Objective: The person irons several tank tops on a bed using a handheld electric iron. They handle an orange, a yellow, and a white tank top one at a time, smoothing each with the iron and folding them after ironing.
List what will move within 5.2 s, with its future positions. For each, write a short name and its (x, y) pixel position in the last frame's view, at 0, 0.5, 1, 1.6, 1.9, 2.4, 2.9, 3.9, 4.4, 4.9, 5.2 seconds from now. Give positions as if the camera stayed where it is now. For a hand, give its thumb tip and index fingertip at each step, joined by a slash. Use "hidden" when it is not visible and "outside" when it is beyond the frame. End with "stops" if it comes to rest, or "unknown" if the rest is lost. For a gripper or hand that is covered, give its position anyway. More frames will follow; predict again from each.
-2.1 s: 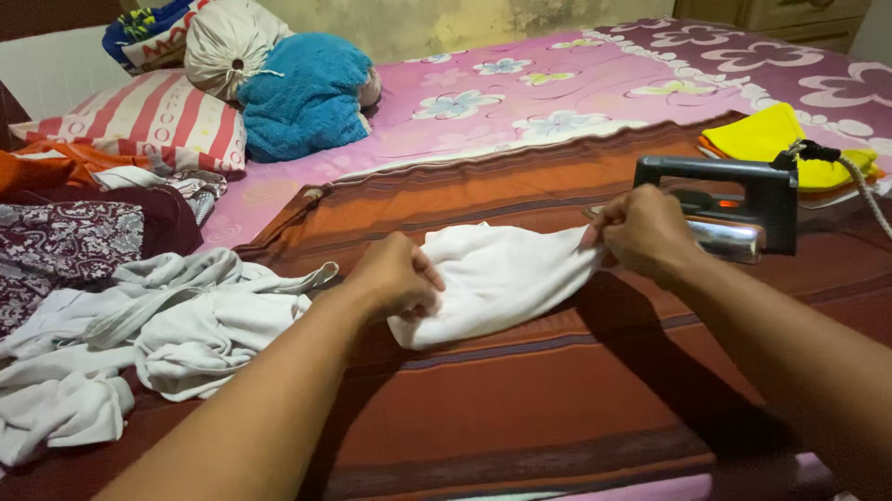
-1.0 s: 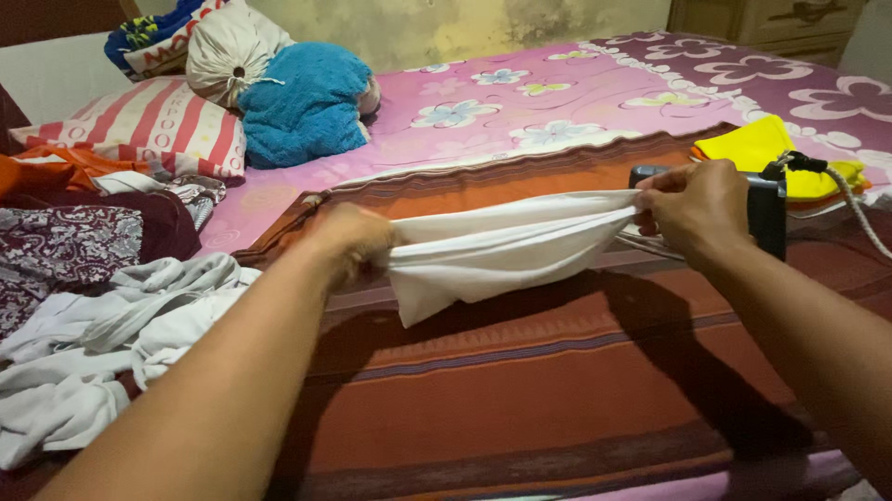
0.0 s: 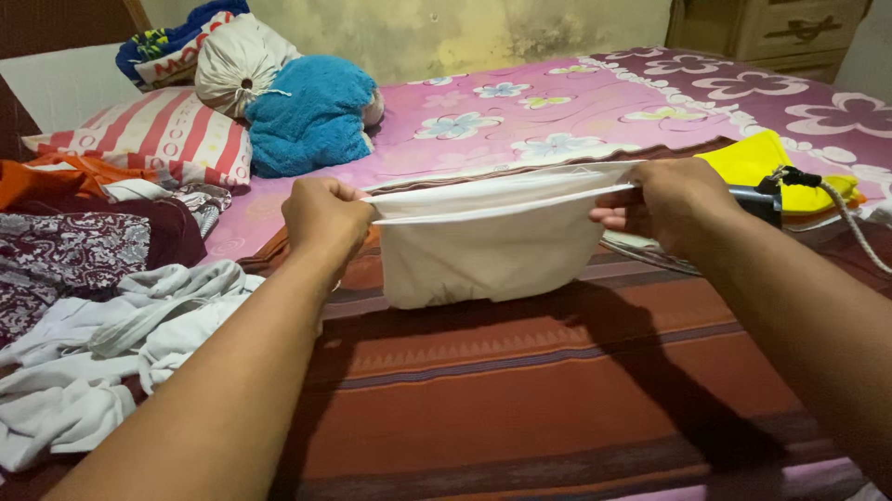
white tank top: (491, 239) (489, 218) (493, 99) (488, 283) (509, 364) (530, 363) (521, 363) (503, 236) (496, 242) (501, 242) (499, 306)
left hand: (366, 211)/(364, 208) (385, 202)/(387, 213) (355, 98)/(375, 86) (388, 343)/(393, 337) (387, 373)/(376, 379) (405, 323)/(400, 317) (398, 317)/(393, 328) (374, 177)/(375, 167) (374, 181)/(371, 183) (377, 244)/(387, 253) (388, 339)/(386, 335)
right hand: (632, 171)/(620, 181) (628, 142)/(639, 150) (650, 49)/(620, 35) (619, 311)/(616, 324) (629, 340)/(645, 356) (528, 264)/(515, 236) (598, 275)/(601, 289) (616, 156)/(622, 156) (623, 131)/(629, 128) (636, 238)/(636, 246) (626, 326)/(635, 320)

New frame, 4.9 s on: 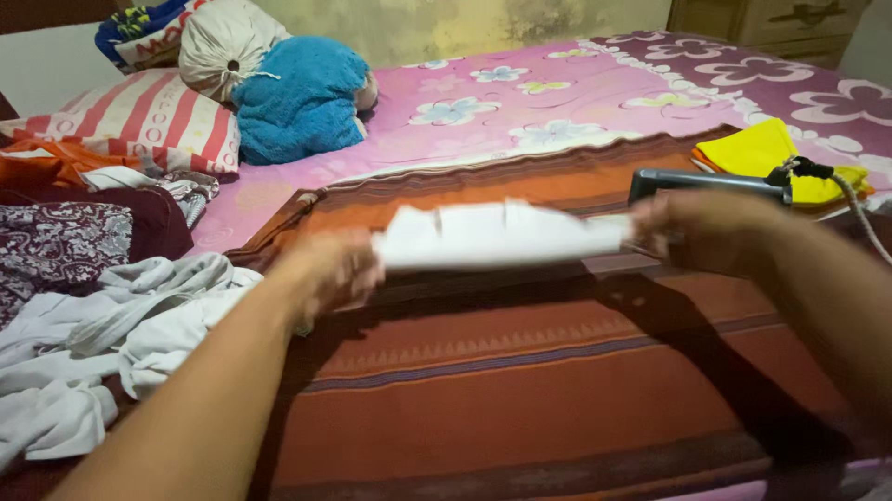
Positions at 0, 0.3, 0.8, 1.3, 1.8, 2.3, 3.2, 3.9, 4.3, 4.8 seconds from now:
white tank top: (499, 237) (496, 304) (500, 314) (500, 314) (500, 314) (500, 314) (471, 350) (492, 301) stops
electric iron: (708, 189) (708, 189) (708, 189) (708, 189) (708, 189) (686, 242) (429, 305) (478, 357) (558, 333) (585, 264)
left hand: (369, 238)/(380, 247) (381, 338)/(379, 333) (393, 325)/(364, 339) (484, 330)/(454, 299) (483, 330)/(453, 297) (473, 328)/(448, 300) (375, 323)/(372, 336) (360, 315)/(348, 322) (442, 284)/(447, 272) (532, 326)/(488, 294)
right hand: (640, 232)/(640, 241) (629, 325)/(638, 318) (613, 321)/(633, 325) (516, 323)/(530, 289) (566, 267)/(581, 256) (644, 216)/(679, 198) (422, 272)/(458, 250) (448, 338)/(488, 310) (530, 319)/(568, 295) (556, 247)/(596, 231)

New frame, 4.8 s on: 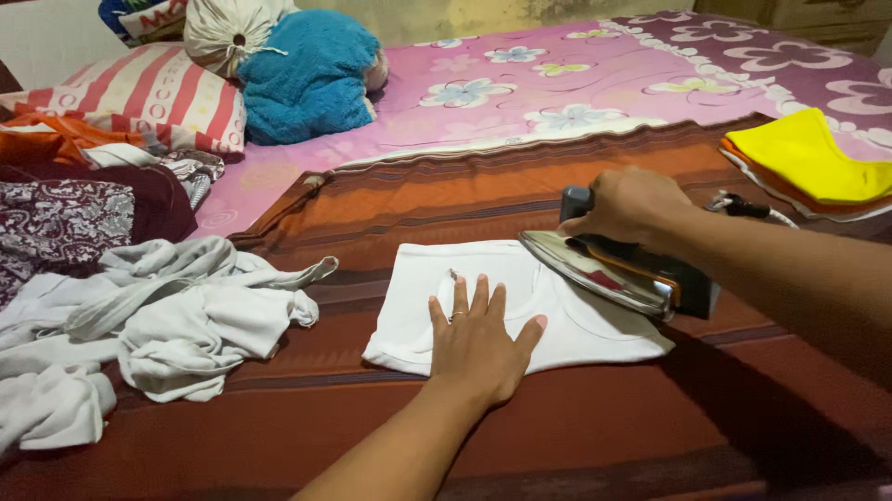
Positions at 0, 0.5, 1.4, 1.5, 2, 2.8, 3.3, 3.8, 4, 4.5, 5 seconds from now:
white tank top: (519, 303) (519, 303) (494, 315) (496, 315) (483, 355) (454, 309) (473, 318) (466, 328) (466, 345) (448, 318) (448, 318)
electric iron: (624, 264) (748, 259) (757, 264) (757, 264) (757, 264) (757, 264) (757, 264) (578, 277) (502, 326) (519, 333) (537, 344)
left hand: (542, 321)/(495, 285) (527, 316)/(485, 286) (617, 316)/(615, 291) (628, 304)/(624, 281) (391, 263)/(447, 291) (418, 298)/(425, 251) (421, 291)/(417, 292) (412, 314)/(409, 316) (415, 317)/(407, 315) (377, 321)/(365, 307) (406, 253)/(400, 261)
right hand: (567, 237)/(610, 221) (663, 210)/(714, 178) (602, 264)/(596, 271) (611, 254)/(601, 257) (440, 286)/(440, 288) (445, 332)/(443, 293) (646, 201)/(676, 198) (516, 229)/(552, 214) (453, 280)/(484, 256) (472, 306)/(494, 284) (484, 316)/(506, 283)

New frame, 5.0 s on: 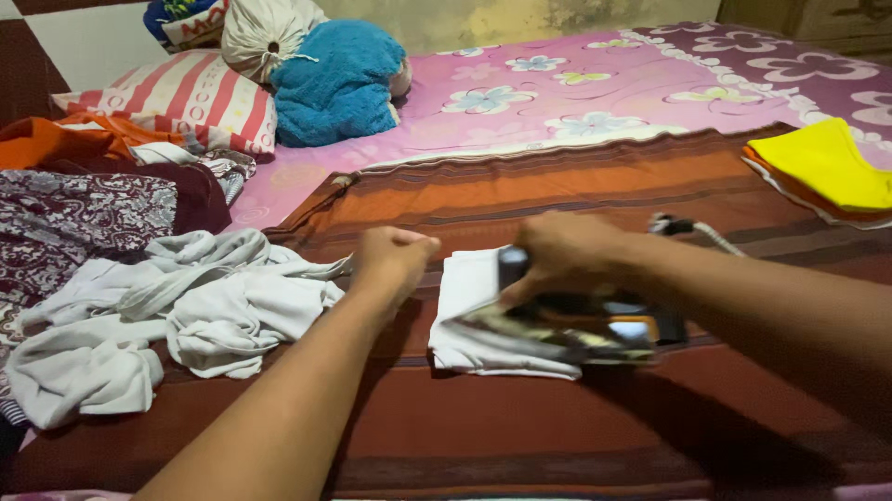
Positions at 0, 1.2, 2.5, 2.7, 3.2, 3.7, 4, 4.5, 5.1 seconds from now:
white tank top: (477, 309) (522, 309) (521, 305) (509, 308) (529, 314) (506, 329) (514, 321) (521, 343) (523, 303)
electric iron: (571, 320) (746, 259) (754, 252) (754, 252) (744, 265) (561, 301) (568, 279) (533, 308) (718, 273)
left hand: (437, 249)/(431, 256) (440, 275)/(433, 276) (445, 281)/(453, 277) (451, 279)/(458, 275) (440, 301)/(422, 304) (434, 310)/(422, 313) (435, 316)/(428, 309) (404, 269)/(400, 275) (459, 290)/(433, 297)
right hand: (511, 309)/(532, 280) (669, 181)/(675, 180) (604, 318)/(608, 322) (553, 297)/(551, 280) (678, 228)/(733, 218) (499, 276)/(535, 252) (503, 259)/(547, 242) (468, 304)/(507, 268) (651, 267)/(678, 240)

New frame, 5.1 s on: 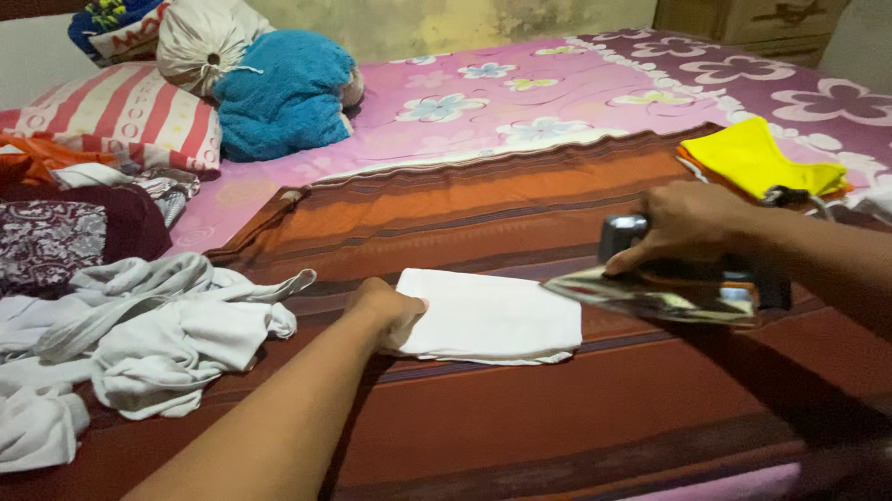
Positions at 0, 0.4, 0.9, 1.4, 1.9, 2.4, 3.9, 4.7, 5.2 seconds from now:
white tank top: (488, 317) (537, 265) (731, 96) (826, 104) (748, 136) (798, 92) outside (797, 106) (816, 69)
electric iron: (676, 278) (707, 246) stops
left hand: (425, 305)/(400, 312) (535, 183)/(521, 203) (567, 152)/(565, 179) (608, 291)/(557, 256) (617, 288)/(571, 249) (616, 268)/(581, 248) (725, 284)/(724, 304) (688, 291)/(687, 325) (684, 291)/(683, 324)
right hand: (613, 274)/(638, 245) (586, 146)/(571, 213) (819, 35)/(795, 45) outside (788, 160)/(763, 135) (824, 119)/(815, 97) outside (841, 153)/(825, 155) outside/(879, 57)

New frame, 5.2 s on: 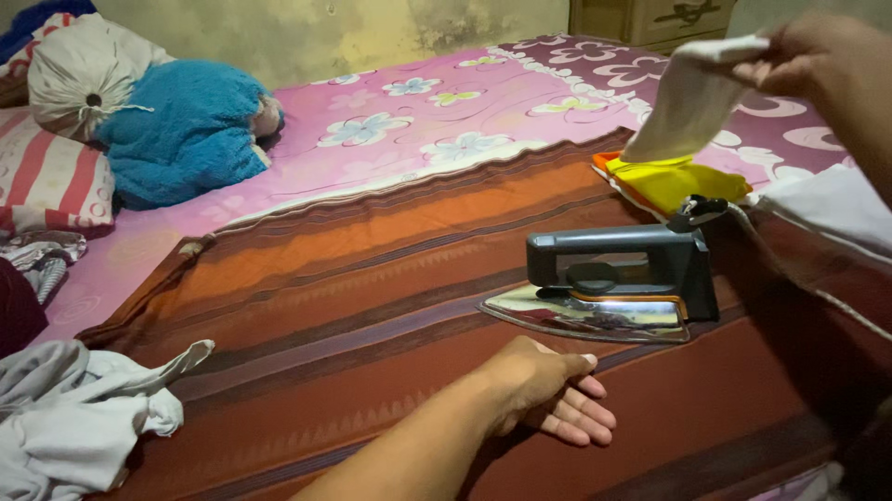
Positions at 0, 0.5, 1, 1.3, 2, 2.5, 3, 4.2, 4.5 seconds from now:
white tank top: (690, 100) (670, 60) (688, 166) (667, 205) stops
electric iron: (610, 285) (610, 285) (610, 285) (610, 285) (610, 285) (610, 285) (613, 330) (656, 330) (656, 330)
white tank top: (81, 431) (81, 431) (81, 431) (81, 431) outside (201, 452) (282, 459) (370, 411) (338, 411)
left hand: (588, 354)/(593, 390) (589, 356)/(593, 391) (593, 361)/(596, 398) (546, 352)/(542, 372) outside/(150, 475) (247, 443)/(266, 448) (389, 437)/(381, 442) (314, 355)/(341, 356) (267, 320)/(286, 323)
right hand: (760, 54)/(751, 76) (715, 63)/(707, 70) (739, 205)/(722, 196) (735, 125)/(736, 111) (258, 440)/(252, 434) (499, 280)/(485, 261) (559, 347)/(554, 317) (436, 378)/(442, 384) (450, 418)/(454, 411)

